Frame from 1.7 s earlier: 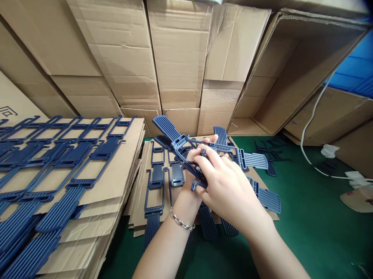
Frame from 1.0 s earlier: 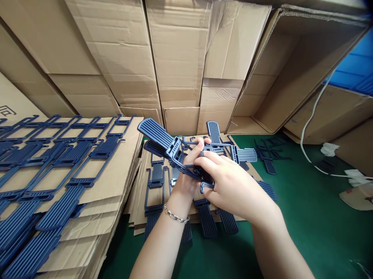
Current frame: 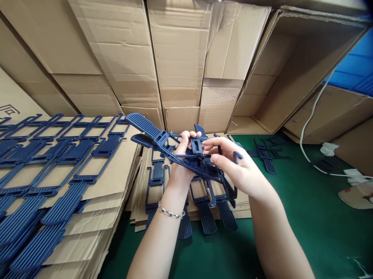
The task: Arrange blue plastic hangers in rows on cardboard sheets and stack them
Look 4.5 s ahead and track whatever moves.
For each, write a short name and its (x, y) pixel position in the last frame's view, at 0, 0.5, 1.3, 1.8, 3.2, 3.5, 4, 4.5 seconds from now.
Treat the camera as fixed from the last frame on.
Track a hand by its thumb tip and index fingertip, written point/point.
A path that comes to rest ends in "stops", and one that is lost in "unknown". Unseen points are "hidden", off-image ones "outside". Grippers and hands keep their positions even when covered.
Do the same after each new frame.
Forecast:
bunch of blue plastic hangers: (181, 155) (178, 157) (203, 167) (156, 150) (184, 166) (185, 166) (195, 164) (177, 155)
blue plastic hanger: (224, 172) (291, 154) (285, 135) (251, 179) (238, 185) stops
blue plastic hanger: (204, 151) (204, 155) (225, 178) (187, 143) (215, 170) (217, 175) (225, 169) (286, 182)
left hand: (185, 133)/(193, 137) (180, 130)/(186, 138) (212, 140)/(216, 148) (153, 132)/(154, 139) (193, 137)/(192, 143) (198, 140)/(197, 145) (203, 144)/(210, 136) (184, 144)/(183, 129)
right hand: (214, 155)/(204, 146) (329, 127)/(301, 109) (247, 129)/(245, 114) (250, 186)/(255, 174) unknown

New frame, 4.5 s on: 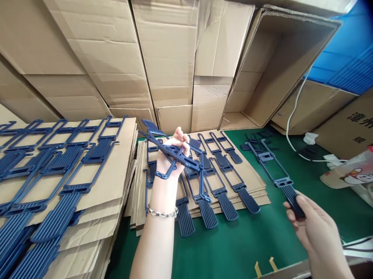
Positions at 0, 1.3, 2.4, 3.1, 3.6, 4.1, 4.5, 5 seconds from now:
bunch of blue plastic hangers: (175, 155) (260, 194) (320, 172) (300, 160) (320, 151) stops
blue plastic hanger: (234, 180) (234, 180) (234, 180) (234, 180) (234, 180) (248, 184) (250, 183) (259, 178)
blue plastic hanger: (277, 172) hidden (247, 177) (247, 177) (247, 177) (261, 182) (263, 180) (271, 176)
cardboard sheet with rows of blue hangers: (197, 172) (197, 172) (197, 172) (197, 172) (197, 172) (211, 169) (212, 169) (220, 166)
left hand: (180, 144)/(178, 129) (256, 181)/(269, 168) (321, 214)/(327, 210) unknown
right hand: (294, 195)/(290, 191) (262, 174)/(250, 175) (301, 157)/(294, 158) (272, 149)/(272, 150) (245, 162)/(247, 168) (260, 167)/(259, 171) (258, 167)/(256, 165) (267, 162)/(263, 159)

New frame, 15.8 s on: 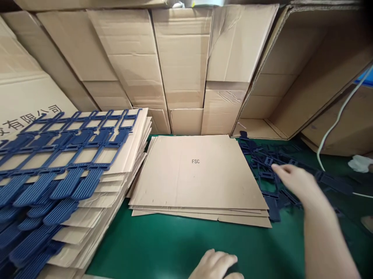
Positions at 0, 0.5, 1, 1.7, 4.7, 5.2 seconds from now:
blue plastic hanger: (268, 188) (276, 190) (221, 175) (159, 158) (158, 152) (158, 152)
right hand: (276, 166)/(279, 171) (277, 181)/(281, 188) unknown

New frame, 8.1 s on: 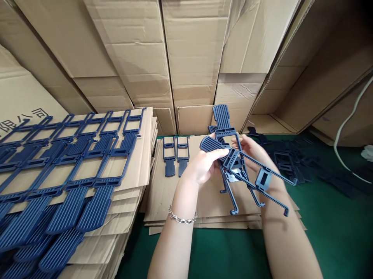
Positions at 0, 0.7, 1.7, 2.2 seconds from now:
bunch of blue plastic hangers: (228, 161) (226, 160) (173, 140) (179, 147)
blue plastic hanger: (251, 167) (248, 149) (218, 158) (199, 156)
left hand: (231, 150)/(226, 133) (230, 157)/(218, 136) (178, 149)/(167, 126) (183, 153)/(173, 131)
right hand: (247, 133)/(231, 144) (248, 141)/(238, 137) (203, 170)/(214, 159) (195, 171)/(198, 157)

